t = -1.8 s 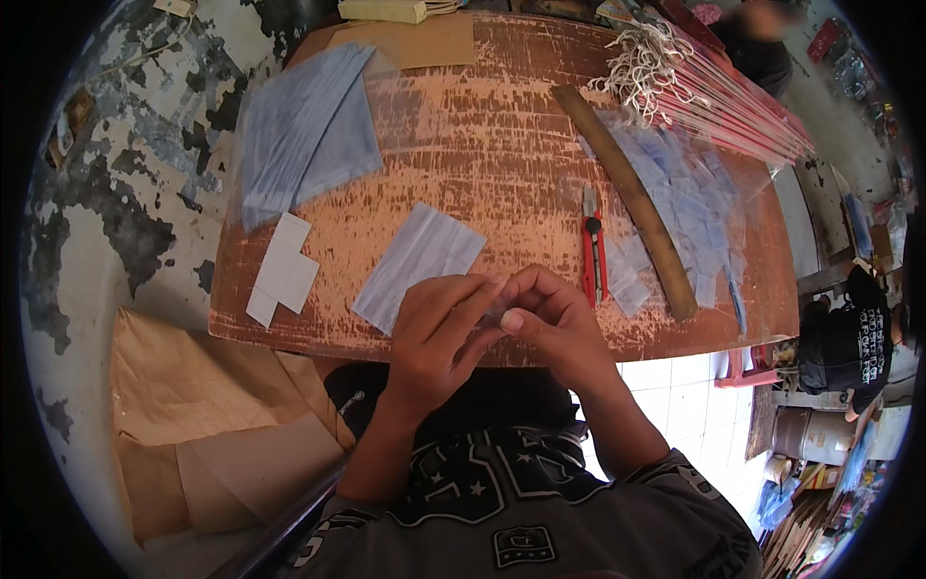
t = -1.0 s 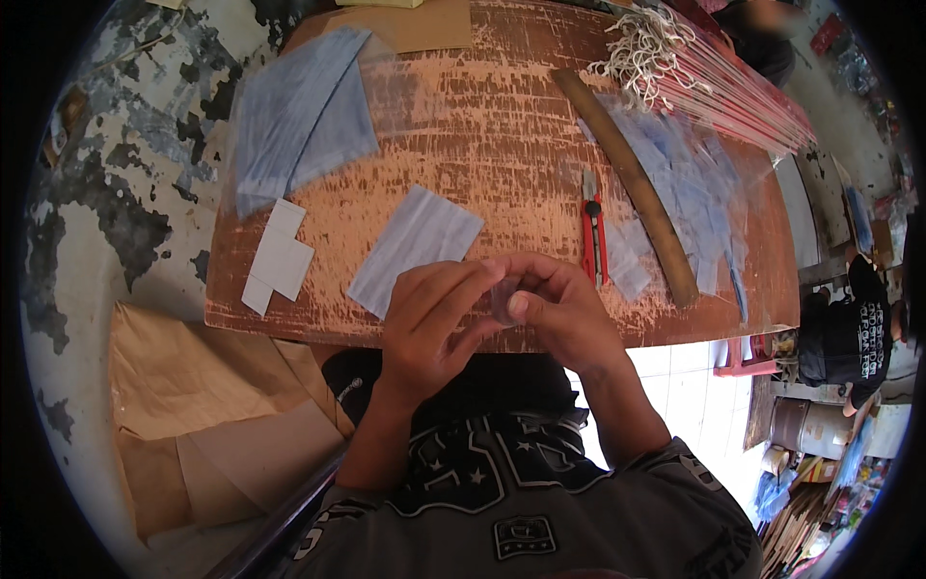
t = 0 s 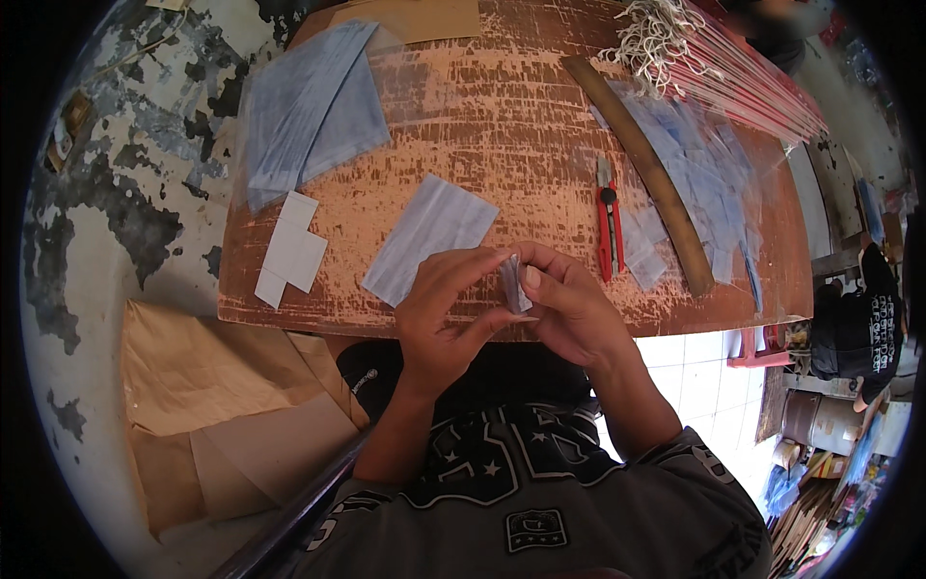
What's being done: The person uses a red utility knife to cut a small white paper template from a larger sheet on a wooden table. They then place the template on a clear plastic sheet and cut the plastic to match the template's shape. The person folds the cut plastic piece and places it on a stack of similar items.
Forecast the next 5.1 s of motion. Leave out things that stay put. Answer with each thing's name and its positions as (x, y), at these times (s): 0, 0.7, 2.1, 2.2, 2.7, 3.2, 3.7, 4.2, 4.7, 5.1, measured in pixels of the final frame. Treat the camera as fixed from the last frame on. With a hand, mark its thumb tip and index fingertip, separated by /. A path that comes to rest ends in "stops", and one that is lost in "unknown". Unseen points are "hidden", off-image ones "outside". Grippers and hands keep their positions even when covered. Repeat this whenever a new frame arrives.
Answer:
small clear plastic pieces: (514, 284) (516, 287) (501, 268) (505, 277) (505, 307) (498, 294) (504, 296) (500, 281) stops
left hand: (521, 316)/(497, 257) (523, 315)/(500, 257) (492, 281)/(491, 272) (491, 284)/(487, 279) (479, 284)/(507, 301) (468, 266)/(492, 293) (475, 274)/(510, 291) (480, 264)/(510, 279) (472, 261)/(506, 276) (480, 289)/(485, 297)
right hand: (529, 273)/(506, 257) (533, 273)/(508, 256) (520, 279)/(516, 272) (523, 283)/(522, 275) (528, 309)/(522, 304) (516, 302)/(513, 284) (523, 297)/(520, 296) (518, 274)/(509, 270) (522, 270)/(510, 264) (524, 282)/(520, 267)

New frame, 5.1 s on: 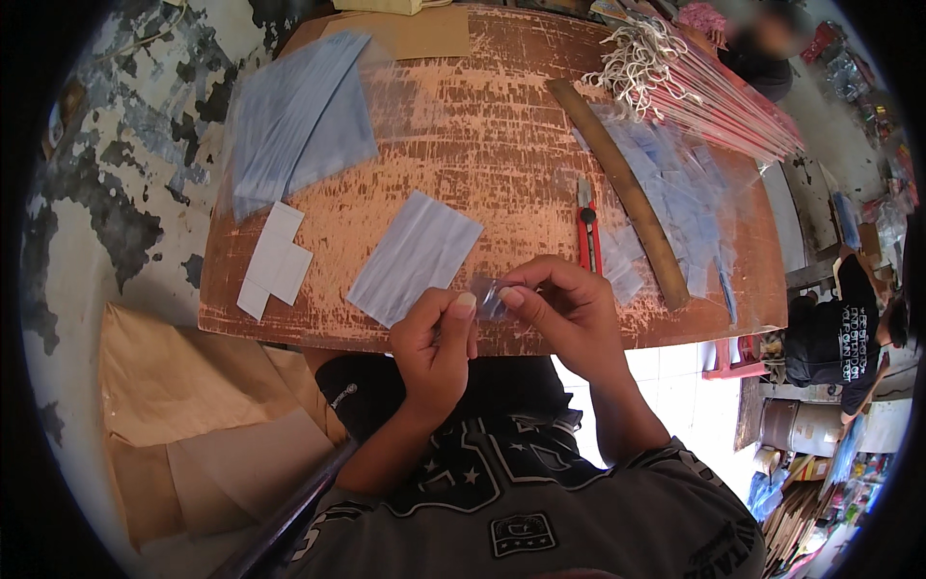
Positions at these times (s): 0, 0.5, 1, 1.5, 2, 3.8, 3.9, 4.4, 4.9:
small clear plastic pieces: (489, 297) (480, 307) (482, 305) (506, 323) (504, 311) (495, 328) (493, 330) (497, 337) (498, 325)
left hand: (467, 304)/(471, 312) (500, 346)/(487, 271) (464, 313)/(498, 289) (484, 333)/(515, 310) (483, 313)/(516, 299) (467, 315)/(494, 327) (461, 317)/(489, 326) (480, 342)/(513, 316) (484, 329)/(509, 289)
right hand: (510, 297)/(506, 283) (509, 295)/(496, 305) (496, 350)/(496, 249) (505, 366)/(492, 273) (500, 348)/(498, 250) (495, 351)/(482, 289) (492, 349)/(477, 291) (496, 361)/(481, 299) (499, 354)/(498, 293)

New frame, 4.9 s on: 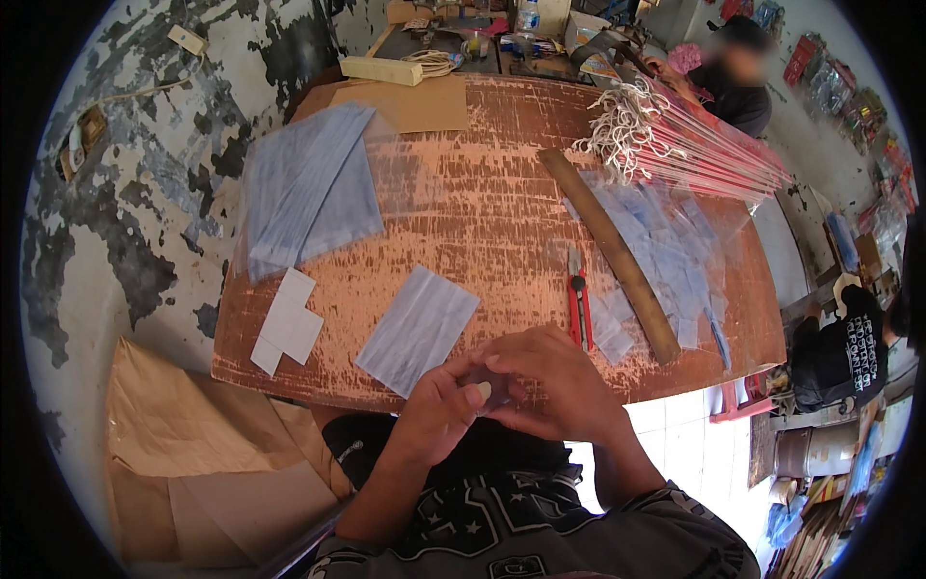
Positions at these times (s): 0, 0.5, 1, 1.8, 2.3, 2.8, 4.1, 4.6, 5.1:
small clear plastic pieces: (492, 388) (479, 379) (484, 379) (493, 375) (491, 372) (505, 383) (518, 383) (504, 381) (501, 394)
left hand: (479, 392)/(503, 355) (467, 381)/(479, 346) (464, 375)/(477, 343) (473, 372)/(481, 348) (468, 372)/(486, 352) (479, 378)/(500, 357) (494, 377)/(506, 369) (484, 380)/(497, 370) (474, 392)/(492, 379)
right hand: (493, 414)/(490, 361) (492, 411)/(497, 376) (496, 395)/(503, 371) (499, 402)/(495, 345) (489, 401)/(478, 343) (493, 409)/(483, 355) (519, 408)/(518, 355) (505, 409)/(497, 356) (501, 423)/(490, 362)

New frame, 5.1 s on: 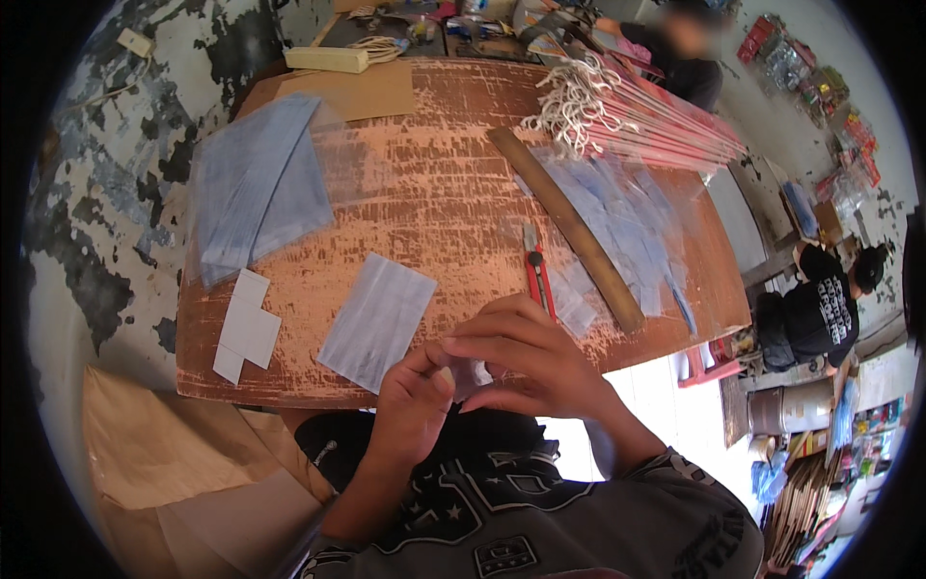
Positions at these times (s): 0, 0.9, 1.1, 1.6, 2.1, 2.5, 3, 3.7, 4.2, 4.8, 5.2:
stack of rectangular clear plastic sheets: (376, 321) (376, 321) (376, 321) (378, 323) (378, 320) (382, 322) (383, 324) (380, 319) (398, 311) (403, 297) (407, 290)
left hand: (441, 377)/(457, 362) (397, 359)/(402, 342) (327, 341)/(319, 323) (342, 330)/(331, 319) (346, 316)/(331, 314) (353, 317)/(330, 301) (352, 311)/(333, 312) (355, 311)/(353, 303) (371, 314)/(371, 298) (380, 308)/(377, 294) (396, 313)/(380, 283)
right hand: (473, 406)/(454, 344) (561, 263)/(566, 231) (481, 320)/(474, 295) (442, 362)/(423, 343) (439, 366)/(421, 345) (439, 367)/(422, 347) (437, 367)/(422, 346) (439, 355)/(434, 331) (431, 313)/(432, 321) (440, 303)/(437, 305) (443, 293)/(437, 293)

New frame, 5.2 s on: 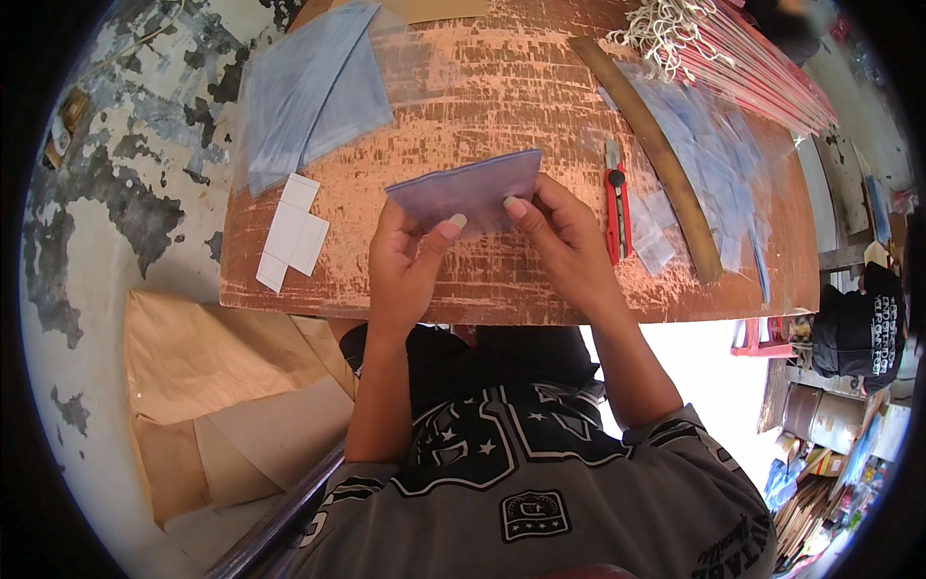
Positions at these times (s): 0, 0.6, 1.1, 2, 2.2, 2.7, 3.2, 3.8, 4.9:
stack of rectangular clear plastic sheets: (470, 195) (464, 194) (475, 192) (493, 207) (494, 208) (488, 214) (485, 219) (475, 220) (473, 224)
left hand: (455, 221)/(440, 187) (461, 204)/(441, 176) (445, 201)/(448, 182) (435, 212)/(419, 176) (436, 213)/(421, 176) (432, 213)/(420, 182) (425, 213)/(413, 180) (443, 219)/(451, 205) (438, 222)/(449, 197)
right hand: (511, 204)/(504, 203) (511, 204)/(503, 195) (517, 200)/(514, 201) (540, 206)/(525, 219) (541, 210)/(518, 208) (537, 216)/(510, 213) (531, 223)/(507, 223) (531, 218)/(531, 188) (536, 241)/(538, 194)

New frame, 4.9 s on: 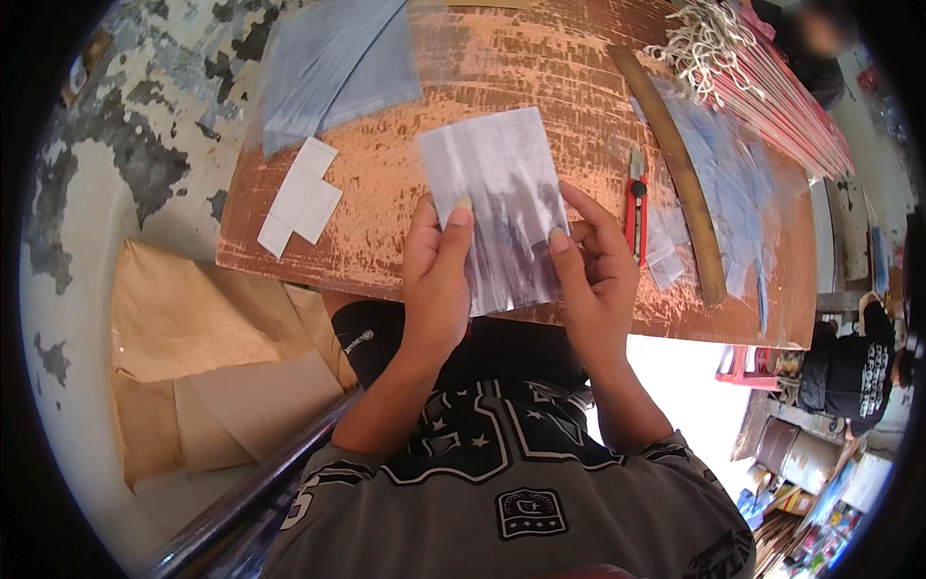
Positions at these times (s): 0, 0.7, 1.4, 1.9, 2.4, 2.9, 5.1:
stack of rectangular clear plastic sheets: (496, 211) (492, 207) (494, 215) (491, 227) (494, 212) (495, 215) (500, 151)
left hand: (461, 204)/(474, 182) (422, 193)/(417, 182) (453, 232)/(440, 209) (471, 235)/(447, 207) (466, 221)/(454, 204) (475, 204)/(471, 187) (432, 192)/(447, 169)
right hand: (557, 238)/(564, 191) (571, 205)/(568, 169) (550, 223)/(547, 205) (535, 235)/(547, 189) (551, 235)/(548, 209) (558, 227)/(544, 213) (574, 199)/(554, 182)

